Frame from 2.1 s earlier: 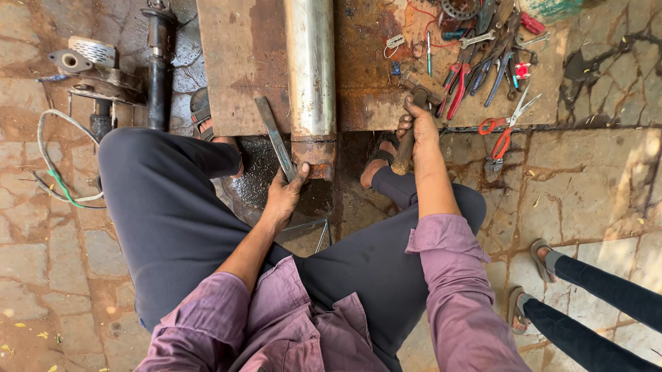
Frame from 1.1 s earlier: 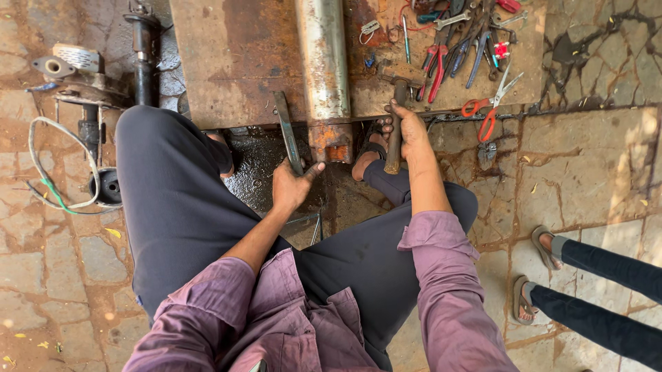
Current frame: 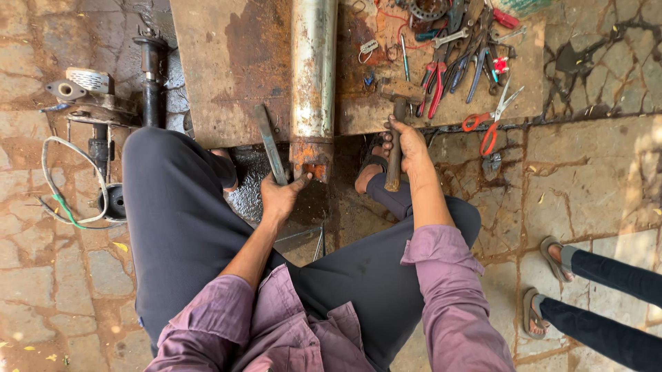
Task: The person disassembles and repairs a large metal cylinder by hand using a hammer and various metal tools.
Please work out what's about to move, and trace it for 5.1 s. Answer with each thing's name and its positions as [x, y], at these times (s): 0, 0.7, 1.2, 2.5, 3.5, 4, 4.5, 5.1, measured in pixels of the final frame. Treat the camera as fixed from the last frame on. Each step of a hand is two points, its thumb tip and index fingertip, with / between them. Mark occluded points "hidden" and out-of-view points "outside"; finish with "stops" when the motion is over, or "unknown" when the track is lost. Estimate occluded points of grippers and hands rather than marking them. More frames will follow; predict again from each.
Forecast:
flat steel chisel: [271, 148] [252, 148] [211, 161] [326, 93] stops
rusty hammer with wooden handle: [396, 134] [376, 166] [293, 201] [355, 16] [379, 29] [381, 54] [365, 44] [355, 22]
left hand: [308, 175]/[295, 172] [256, 159]/[261, 156] [226, 161]/[223, 148] [349, 95]/[322, 116] [348, 96]/[335, 114] stops
right hand: [392, 116]/[385, 125] [357, 183]/[366, 177] [300, 220]/[318, 209] [383, 48]/[378, 89] outside/[400, 50] [378, 29]/[393, 77] [382, 48]/[401, 81] [365, 16]/[389, 62]

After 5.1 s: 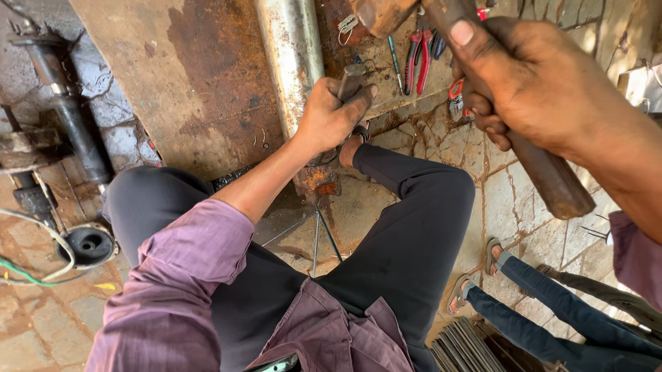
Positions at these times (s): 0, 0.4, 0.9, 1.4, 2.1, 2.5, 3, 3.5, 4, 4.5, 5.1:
large steel cylinder with rusty end: [295, 70] [295, 70] [295, 70] [295, 70] [295, 70] [295, 70] [295, 70] [295, 70] [297, 58] [273, 58] [269, 91]
flat steel chisel: [349, 88] [344, 81] [346, 84] [338, 81] [334, 74] [340, 79] [270, 62] [282, 192] [297, 219] [275, 214] [285, 192]
rusty hammer with wooden handle: [476, 67] [449, 68] [449, 69] [441, 76] [522, 63] [558, 58] [475, 54] [464, 21] [458, 37] stops
smartphone: [275, 365] [275, 365] [275, 365] [275, 365] [275, 365] [275, 365] [275, 365] [275, 365] [275, 365] [275, 365] [355, 250]
left hand: [374, 92]/[361, 116] [369, 85]/[356, 107] [369, 89]/[360, 109] [364, 87]/[354, 106] [353, 89]/[346, 103] [362, 91]/[350, 106] [302, 62]/[312, 60] [314, 200]/[285, 221] [313, 187]/[307, 200] [277, 178]/[278, 190] [314, 188]/[265, 157]
right hand: [460, 32]/[471, 81] [432, 55]/[453, 103] [431, 35]/[432, 66] [424, 48]/[445, 89] [411, 51]/[428, 83] [403, 66]/[425, 86] [454, 57]/[461, 57] [427, 52]/[472, 36] [315, 172]/[307, 169] [295, 182]/[334, 164] outside

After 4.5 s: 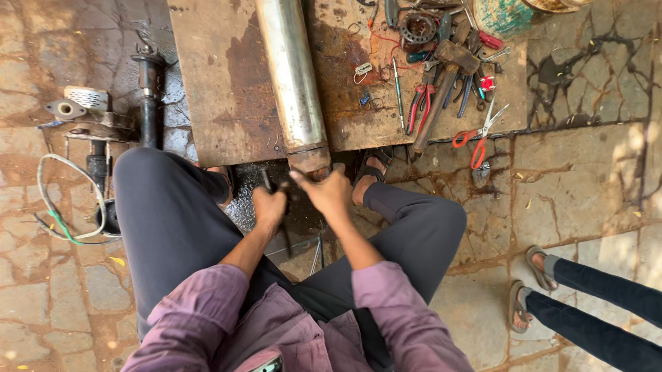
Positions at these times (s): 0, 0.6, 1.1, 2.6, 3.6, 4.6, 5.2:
large steel cylinder with rusty end: [293, 77] [285, 92] [277, 63] [269, 71] [267, 73] [275, 77] [278, 69]
flat steel chisel: [277, 212] [283, 178] [272, 190] [265, 193] [263, 207] [262, 201] [260, 193]
rusty hammer with wooden handle: [443, 88] [443, 88] [443, 88] [443, 88] [419, 150] [353, 212] [343, 226]
smartphone: [269, 365] [362, 245] [427, 161] [486, 75] stops
left hand: [285, 181]/[285, 193] [308, 181]/[274, 146] [303, 182]/[269, 147] [294, 168]/[285, 185] [293, 180]/[274, 192] [290, 179]/[277, 189] [288, 175]/[280, 181]
right hand: [294, 175]/[332, 173] outside [464, 185]/[457, 187] [375, 123]/[383, 115] [400, 162]/[392, 173] [343, 214]/[342, 222] [342, 225]/[337, 239]

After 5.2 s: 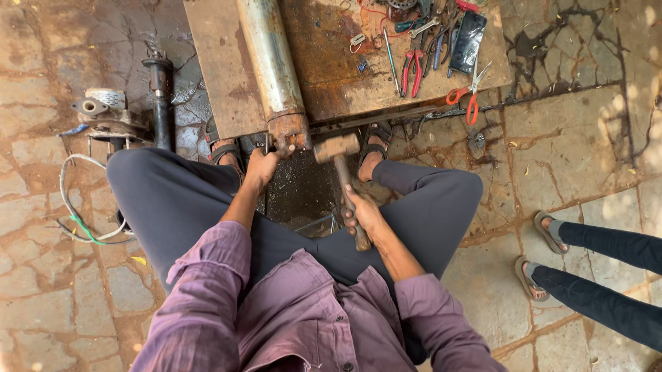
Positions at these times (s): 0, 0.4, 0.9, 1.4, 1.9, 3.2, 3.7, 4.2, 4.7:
flat steel chisel: [266, 170] [263, 152] [255, 86] [270, 48] [272, 49] [275, 56] [277, 56] [273, 56] [263, 57]
rusty hammer with wooden handle: [345, 181] [354, 173] [352, 151] [331, 38] outside outside outside outside [283, 4]
left hand: [290, 150]/[283, 159] [288, 150]/[267, 168] [240, 40]/[262, 64] [283, 30]/[282, 58] [284, 39]/[281, 62] [286, 51]/[283, 69] [288, 52]/[286, 67] [284, 54]/[285, 66] [274, 51]/[279, 62]
right hand: [345, 188]/[343, 205] [357, 170]/[350, 186] [347, 166]/[351, 176] [335, 72]/[339, 76] outside/[308, 21] outside outside outside [282, 11]/[318, 37]

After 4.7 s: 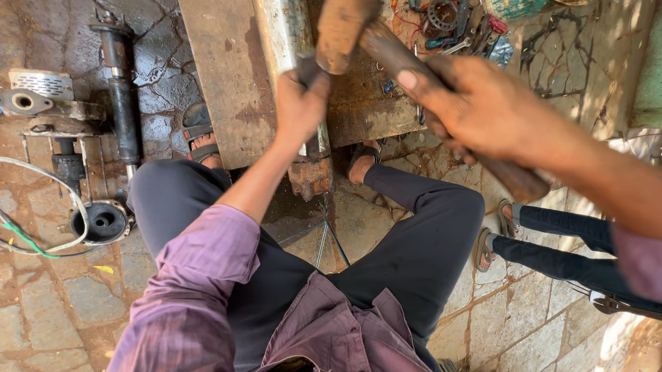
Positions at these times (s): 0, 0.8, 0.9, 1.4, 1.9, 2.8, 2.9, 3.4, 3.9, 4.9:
large steel cylinder with rusty end: [283, 60] [308, 79] [312, 83] [319, 58] [325, 54] [330, 60] stops
flat steel chisel: [308, 74] [317, 101] [327, 102] [341, 86] [345, 98] [352, 85] [364, 85] [387, 71] [379, 80] [374, 73]
rusty hammer with wooden handle: [414, 81] [396, 146] [395, 147] [392, 150] [389, 149] [390, 148] [389, 148] [392, 152] [496, 55] [538, 75]
left hand: [326, 70]/[329, 85] [334, 114]/[311, 119] [337, 112]/[315, 117] [363, 61]/[349, 91] [360, 67]/[352, 77] [353, 46]/[343, 41] [368, 51]/[364, 44] [391, 59]/[386, 50] [390, 81]/[372, 101] [382, 77]/[366, 97]
right hand: [399, 79]/[428, 110] [400, 137]/[390, 153] [399, 135]/[388, 152] [392, 138]/[385, 155] [384, 139]/[379, 160] [385, 139]/[381, 156] [385, 139]/[378, 157] [381, 145]/[384, 155] [474, 76]/[487, 53] [491, 43]/[497, 29]

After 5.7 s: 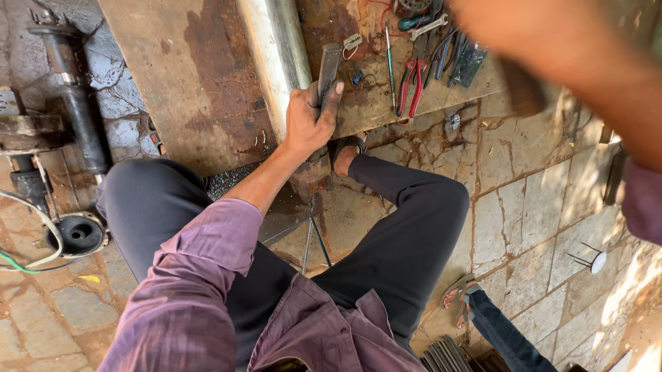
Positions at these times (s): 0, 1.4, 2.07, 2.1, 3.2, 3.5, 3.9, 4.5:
large steel cylinder with rusty end: [279, 64] [279, 64] [279, 64] [279, 64] [296, 74] [311, 76] [296, 59] [282, 56]
flat steel chisel: [326, 83] [316, 89] [179, 63] [180, 64] [172, 86] stops
rusty hammer with wooden handle: [517, 83] [506, 93] [387, 120] [387, 120] [375, 108] [376, 102] stops
left hand: [339, 85]/[329, 108] [328, 89]/[322, 113] [206, 76]/[181, 67] [202, 82]/[171, 66] [311, 192]/[278, 195] [308, 182]/[266, 176] [298, 171]/[292, 155] [322, 177]/[316, 160]
right hand: [436, 41]/[437, 22] [423, 41]/[419, 17] [376, 128]/[380, 125] [375, 126]/[380, 124] [348, 180]/[347, 175] [342, 174]/[337, 170] [292, 161]/[293, 148] [309, 175]/[312, 152]

